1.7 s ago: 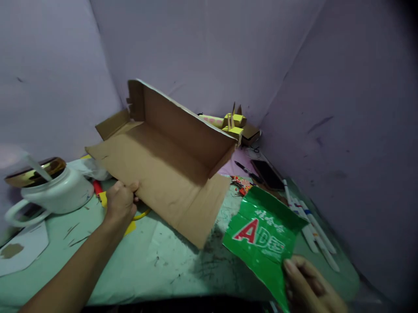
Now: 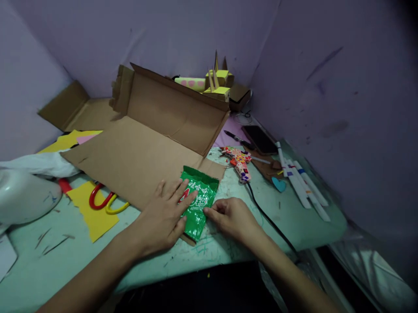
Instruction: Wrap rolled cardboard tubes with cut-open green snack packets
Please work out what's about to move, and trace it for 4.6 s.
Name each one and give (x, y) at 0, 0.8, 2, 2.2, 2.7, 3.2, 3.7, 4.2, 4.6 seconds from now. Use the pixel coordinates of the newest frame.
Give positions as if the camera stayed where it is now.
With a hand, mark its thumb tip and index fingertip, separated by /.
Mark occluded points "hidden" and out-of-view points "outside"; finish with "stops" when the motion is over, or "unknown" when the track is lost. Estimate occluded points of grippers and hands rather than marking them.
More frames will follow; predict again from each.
green snack packet: (197, 200) (193, 203) (183, 200) (183, 201) (180, 206) (179, 206) (192, 182) (184, 176) (184, 176)
left hand: (183, 216)/(197, 193) (180, 216)/(192, 199) (171, 222)/(172, 195) (167, 220)/(171, 195) (151, 205)/(164, 194) (150, 204)/(163, 195) (187, 212)/(184, 178) (202, 226)/(191, 186) (200, 228)/(191, 185)
right hand: (206, 209)/(213, 222) (187, 205)/(182, 184) (172, 214)/(177, 183) (172, 213)/(175, 183) (171, 214)/(175, 185) (169, 220)/(174, 186) (175, 217)/(179, 184) (186, 202)/(182, 182) (190, 204)/(182, 181)

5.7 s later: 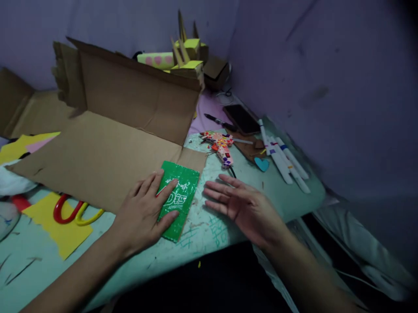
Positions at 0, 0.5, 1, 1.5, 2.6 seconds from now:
flattened brown cardboard box: (121, 135) (121, 135) (117, 136) (124, 135) (142, 132)
scissors with red and yellow handles: (78, 210) (78, 210) (78, 210) (78, 210) (85, 203)
left hand: (175, 210)/(176, 182) (175, 210)/(176, 181) (174, 211)/(175, 181) (176, 215)/(175, 181) (77, 219)/(85, 205)
right hand: (223, 185)/(217, 175) (193, 193)/(190, 187) (178, 188)/(174, 179) (176, 180)/(175, 176) (185, 174)/(186, 169)

